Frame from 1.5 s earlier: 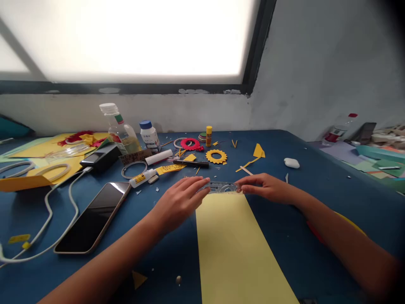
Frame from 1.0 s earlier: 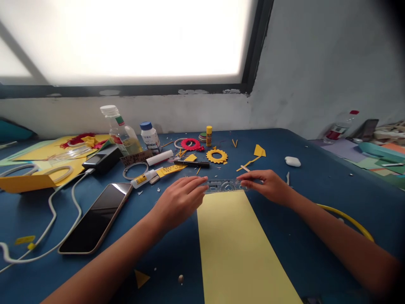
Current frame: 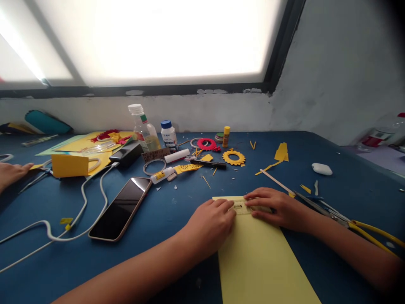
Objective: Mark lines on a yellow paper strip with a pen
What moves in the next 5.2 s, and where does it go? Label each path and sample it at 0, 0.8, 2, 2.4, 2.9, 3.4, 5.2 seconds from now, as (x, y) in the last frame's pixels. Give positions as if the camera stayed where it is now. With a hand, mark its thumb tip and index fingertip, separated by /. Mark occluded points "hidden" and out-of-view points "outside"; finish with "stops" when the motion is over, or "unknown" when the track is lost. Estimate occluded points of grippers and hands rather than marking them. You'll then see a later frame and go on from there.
clear plastic stencil ruler: (248, 207) (242, 206) (276, 181) (294, 172) (256, 208) (244, 205) (243, 205)
left hand: (233, 220)/(236, 217) (237, 233)/(239, 213) (234, 204)/(234, 200) (244, 227)/(246, 219) (224, 204)/(229, 199) (226, 212)/(226, 205) unknown
right hand: (255, 215)/(245, 208) (253, 212)/(241, 207) (345, 178)/(295, 150) (281, 191)/(268, 154) (239, 217)/(227, 202) (242, 213)/(234, 204) (244, 211)/(235, 211)

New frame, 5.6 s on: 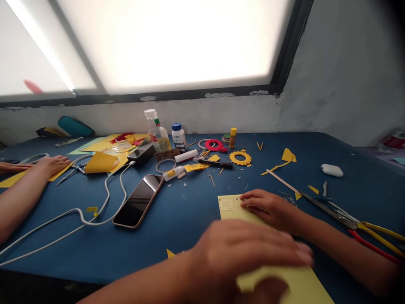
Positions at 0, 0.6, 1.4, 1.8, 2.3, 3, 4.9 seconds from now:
yellow paper strip: (196, 167) (196, 167) (196, 167) (196, 167) (196, 167) (203, 168) (221, 181)
blue and silver compass with pen: (340, 209) (340, 209) (340, 209) (340, 209) (340, 209) (340, 209) (335, 180)
left hand: (278, 297)/(298, 258) (231, 212)/(234, 196) (230, 211)/(235, 199) (230, 209)/(234, 198) (218, 182)/(216, 179) (202, 172)/(200, 166) (218, 176)/(218, 180)
right hand: (249, 208)/(240, 207) (249, 209)/(241, 208) (249, 208)/(240, 208) (249, 208)/(240, 207) (254, 202)/(244, 198) (232, 173)/(229, 163) (322, 186)/(339, 192)

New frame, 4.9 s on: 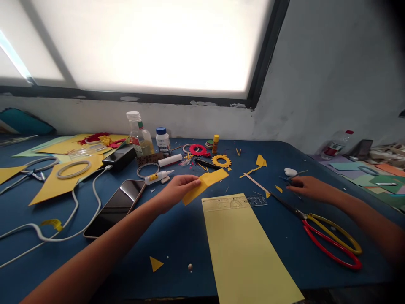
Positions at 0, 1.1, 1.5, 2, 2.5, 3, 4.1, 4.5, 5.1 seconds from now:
yellow paper strip: (205, 184) (190, 197) (188, 198) (187, 199) (187, 200) (187, 200) (191, 194) stops
blue and silver compass with pen: (292, 181) (192, 172) (197, 180) (198, 179) (199, 180) (199, 179) (200, 173) stops
left hand: (202, 180)/(202, 184) (204, 221)/(204, 204) (206, 220)/(204, 205) (205, 222)/(203, 205) (205, 221)/(204, 205) (205, 221)/(204, 204) (184, 207)/(196, 197) (165, 182)/(175, 169) (167, 182)/(176, 169)
right hand: (284, 186)/(295, 190) (181, 189)/(186, 186) (191, 196)/(189, 196) (191, 196)/(191, 196) (192, 196)/(192, 195) (193, 196)/(193, 197) (197, 166)/(199, 184) (197, 164)/(206, 182) (198, 163)/(206, 181)

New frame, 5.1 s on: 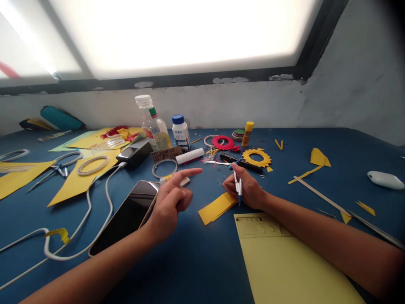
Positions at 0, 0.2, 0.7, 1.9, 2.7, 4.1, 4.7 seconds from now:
blue and silver compass with pen: (237, 177) (236, 178) (236, 177) (230, 174) (243, 166) (236, 176) (237, 174)
left hand: (187, 190)/(199, 171) (187, 191)/(199, 172) (186, 191)/(200, 172) (229, 250)/(235, 218) (233, 252)/(236, 218) (242, 255)/(232, 212) (242, 256)/(232, 212)
right hand: (230, 162)/(242, 189) (229, 162)/(243, 189) (229, 161)/(242, 188) (211, 189)/(222, 197) (217, 174)/(222, 180) (225, 198)/(225, 199) (226, 194)/(227, 196)

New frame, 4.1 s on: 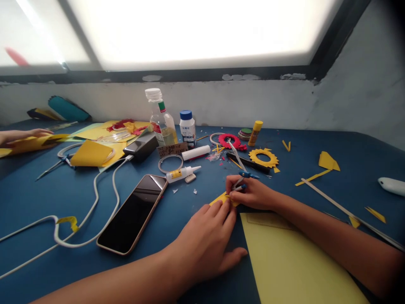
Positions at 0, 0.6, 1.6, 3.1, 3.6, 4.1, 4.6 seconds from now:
yellow paper strip: (224, 200) (227, 199) (231, 197) (215, 202) stops
blue and silver compass with pen: (244, 175) (245, 173) (252, 165) (244, 175) (244, 175) (244, 173) (245, 170)
left hand: (248, 254)/(238, 211) (248, 254)/(238, 211) (247, 255)/(236, 212) (244, 248)/(233, 214) stops
right hand: (232, 196)/(232, 197) (233, 193)/(234, 194) (229, 176)/(229, 181) (228, 198)/(228, 198) (228, 197)/(228, 198) (230, 196)/(230, 198) (233, 194)/(235, 195)

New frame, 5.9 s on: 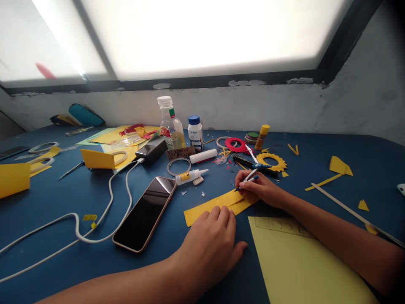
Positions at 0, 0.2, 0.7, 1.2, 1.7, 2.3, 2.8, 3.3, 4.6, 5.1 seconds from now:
left hand: (244, 245)/(234, 218) (245, 244)/(234, 215) (243, 242)/(234, 214) (245, 243)/(234, 214) (243, 239)/(233, 216) (263, 256)/(252, 207) (262, 256)/(254, 206) (261, 254)/(254, 206) stops
right hand: (237, 185)/(238, 188) (237, 185)/(238, 188) (236, 186)/(237, 189) (239, 184)/(240, 186) (250, 188)/(253, 190) (252, 187)/(256, 189) (253, 190)/(256, 192) (252, 188)/(257, 190) (254, 190)/(258, 192) (254, 185)/(258, 187)

